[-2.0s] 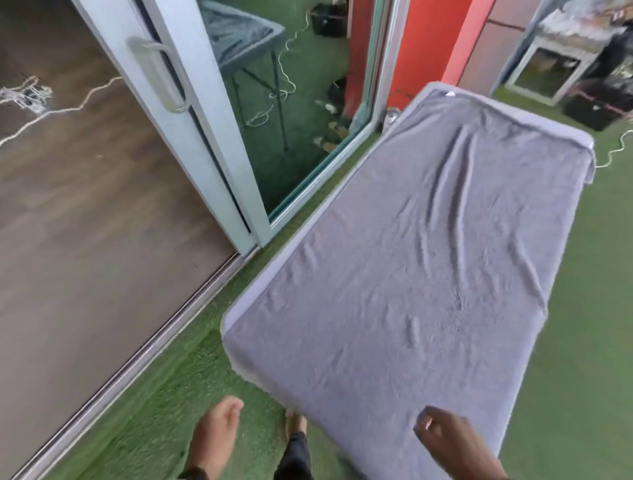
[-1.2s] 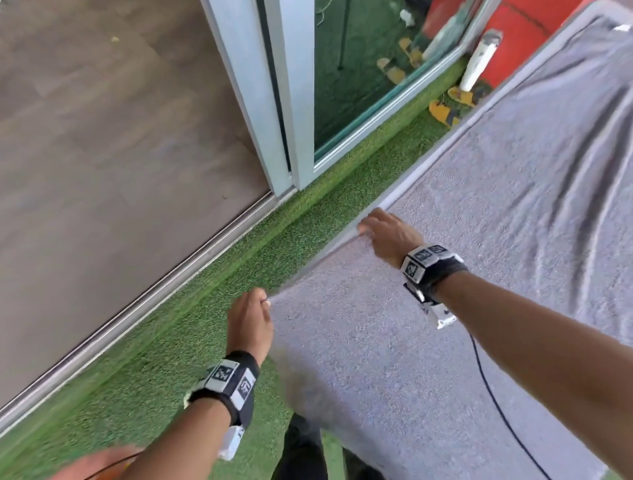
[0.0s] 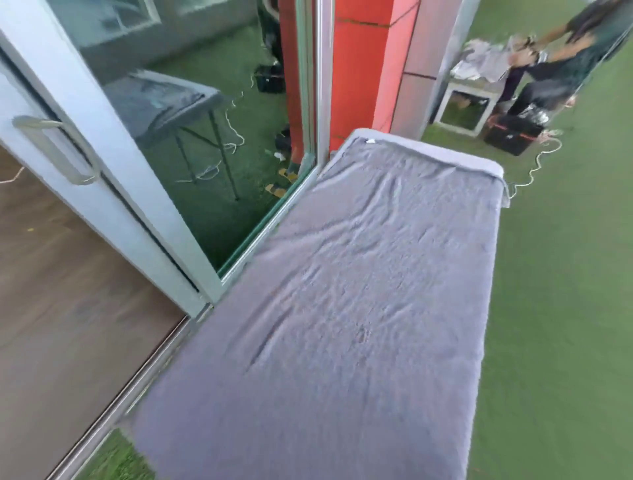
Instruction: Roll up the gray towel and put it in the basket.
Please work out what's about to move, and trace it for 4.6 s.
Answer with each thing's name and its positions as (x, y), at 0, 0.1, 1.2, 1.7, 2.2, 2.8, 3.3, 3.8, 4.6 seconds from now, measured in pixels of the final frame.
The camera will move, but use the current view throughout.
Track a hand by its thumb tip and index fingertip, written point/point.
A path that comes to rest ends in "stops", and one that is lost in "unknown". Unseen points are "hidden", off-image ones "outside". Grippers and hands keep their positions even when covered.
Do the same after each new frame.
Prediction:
gray towel: (351, 307) (351, 307) (351, 307) (351, 307) (351, 307) (351, 307) (351, 307) (351, 307) (366, 288)

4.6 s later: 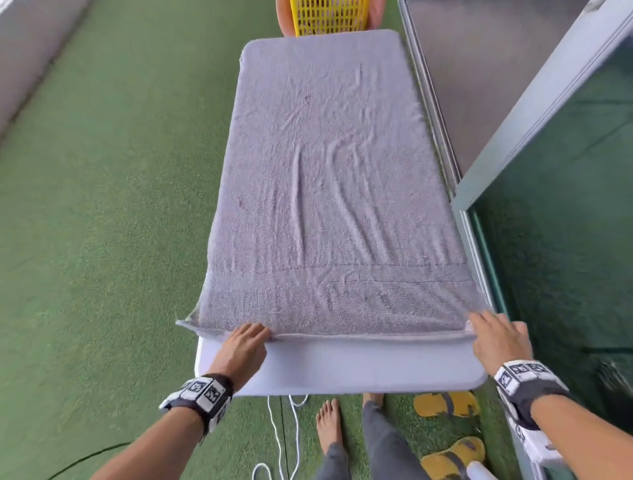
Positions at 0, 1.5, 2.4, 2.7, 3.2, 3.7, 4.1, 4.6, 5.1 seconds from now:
gray towel: (326, 183) (326, 195) (331, 207) (329, 203) stops
left hand: (255, 349)/(266, 343) (201, 387)/(213, 370) (196, 398)/(209, 388) (205, 365)/(209, 370) (192, 370)/(204, 363) (192, 362)/(201, 358) (185, 351)/(195, 356) (232, 385)/(229, 365) (228, 358)/(229, 361)
right hand: (480, 345)/(467, 326) (491, 372)/(483, 367) (487, 389)/(480, 387) (484, 363)/(477, 365) (504, 370)/(491, 370) (513, 367)/(497, 372) (504, 361)/(491, 352) (445, 378)/(441, 361) (459, 352)/(452, 359)

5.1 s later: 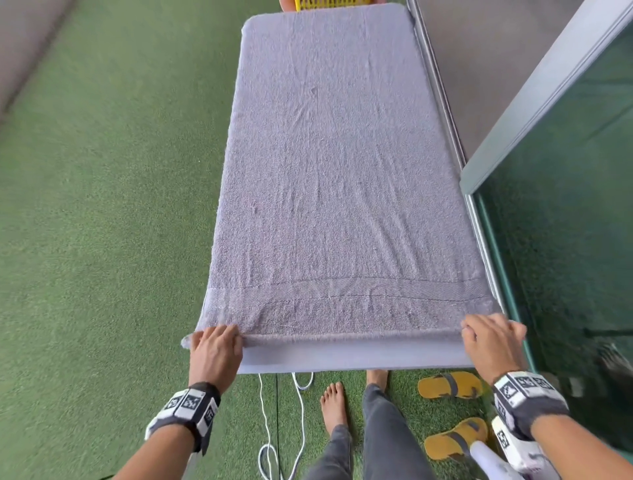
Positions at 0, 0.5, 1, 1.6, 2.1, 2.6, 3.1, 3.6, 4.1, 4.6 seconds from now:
gray towel: (341, 178) (340, 178) (340, 173) (341, 170) (342, 163) (338, 163) (340, 189) (343, 171) (339, 176) (342, 180)
left hand: (237, 335)/(238, 339) (241, 343)/(246, 328) (240, 325)/(244, 317) (238, 317)/(246, 302) (245, 301)/(249, 296) (238, 316)/(250, 309) (236, 346)/(250, 338) (247, 332)/(256, 338) (248, 341)/(255, 326) (240, 337)/(255, 318)
right hand: (470, 328)/(464, 335) (468, 337)/(458, 320) (466, 327)/(457, 319) (464, 313)/(452, 306) (454, 299)/(446, 293) (450, 303)/(438, 294) (460, 338)/(452, 330) (453, 326)/(449, 332) (454, 332)/(443, 314) (465, 336)/(450, 314)

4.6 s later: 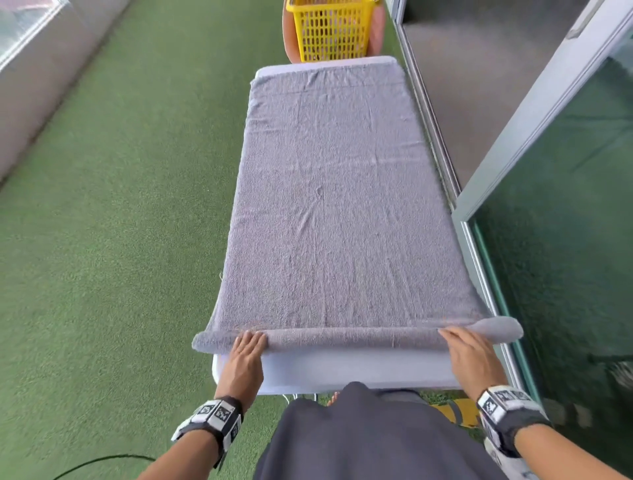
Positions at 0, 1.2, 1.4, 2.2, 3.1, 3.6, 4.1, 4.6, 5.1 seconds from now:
gray towel: (341, 213) (340, 235) (341, 228) (340, 237) (342, 248) (343, 245) (344, 250) (346, 258) (347, 270)
left hand: (247, 358)/(261, 340) (265, 389)/(267, 367) (261, 357)/(263, 339) (261, 346)/(272, 333) (273, 351)/(278, 341) (284, 328)/(283, 309) (295, 339)/(289, 310) (301, 350)/(292, 317) (294, 370)/(294, 349)
right hand: (458, 358)/(443, 337) (441, 370)/(436, 352) (440, 348)/(436, 328) (435, 337)/(427, 327) (443, 338)/(434, 333) (439, 323)/(433, 304) (433, 320)/(429, 301) (428, 341)/(429, 317) (431, 354)/(427, 329)

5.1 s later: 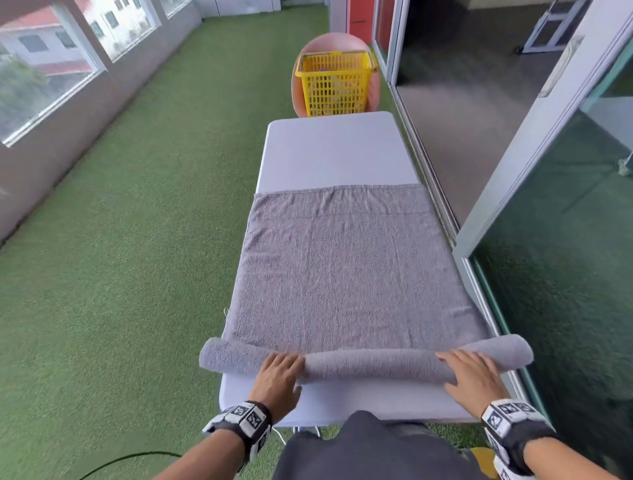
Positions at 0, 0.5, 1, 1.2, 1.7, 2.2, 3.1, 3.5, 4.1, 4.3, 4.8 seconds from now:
gray towel: (354, 297) (350, 306) (358, 322) (357, 311) (357, 308) (358, 339) (355, 335) (354, 339) (349, 310) (350, 315) (346, 284)
left hand: (303, 399)/(302, 377) (260, 391)/(277, 370) (290, 377)/(295, 366) (290, 383)/(281, 356) (284, 362)/(284, 338) (270, 382)/(274, 367) (272, 353)/(270, 337) (277, 355)/(274, 349) (275, 325)/(267, 301) (268, 343)/(273, 321) (269, 300)/(265, 287)
right hand: (440, 382)/(434, 357) (440, 382)/(426, 350) (461, 372)/(448, 360) (441, 379)/(444, 344) (438, 361)/(440, 328) (444, 371)/(437, 365) (442, 349)/(439, 329) (442, 356)/(432, 337) (421, 313)/(417, 293) (430, 336)/(416, 310) (410, 291)/(416, 272)

